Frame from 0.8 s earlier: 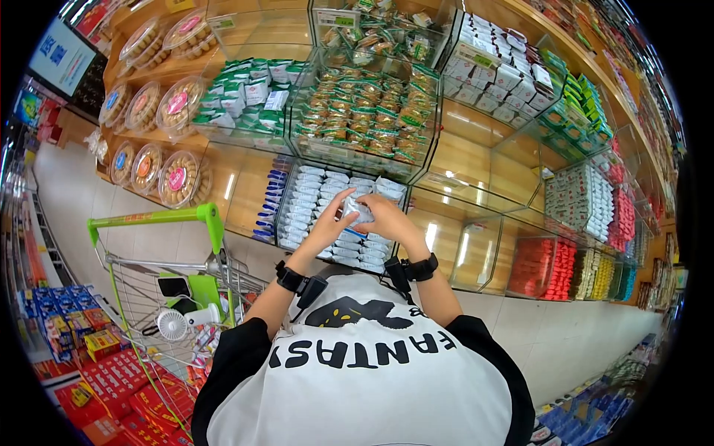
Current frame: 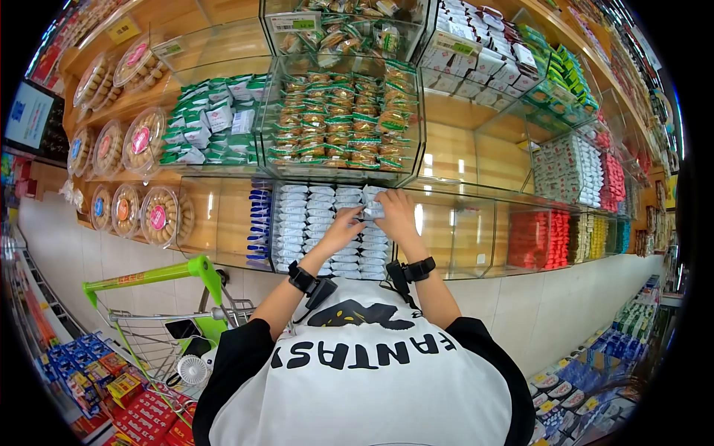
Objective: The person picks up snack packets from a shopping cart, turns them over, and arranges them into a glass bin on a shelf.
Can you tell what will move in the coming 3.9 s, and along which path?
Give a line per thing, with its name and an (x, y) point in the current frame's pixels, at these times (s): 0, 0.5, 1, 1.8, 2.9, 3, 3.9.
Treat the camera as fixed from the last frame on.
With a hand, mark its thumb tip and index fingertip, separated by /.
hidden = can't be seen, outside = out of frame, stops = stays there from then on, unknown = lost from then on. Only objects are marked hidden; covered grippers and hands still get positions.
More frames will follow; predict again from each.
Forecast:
left hand: (364, 224)/(363, 205) (367, 225)/(364, 207) (365, 226)/(364, 209) (362, 221)/(362, 208) (296, 316)/(296, 305) (287, 338)/(285, 328) (254, 410)/(250, 400)
right hand: (379, 216)/(377, 199) (381, 216)/(379, 198) (376, 220)/(379, 208) (385, 212)/(385, 210) (315, 268)/(311, 264) (293, 289)/(287, 286) (179, 365)/(177, 362)

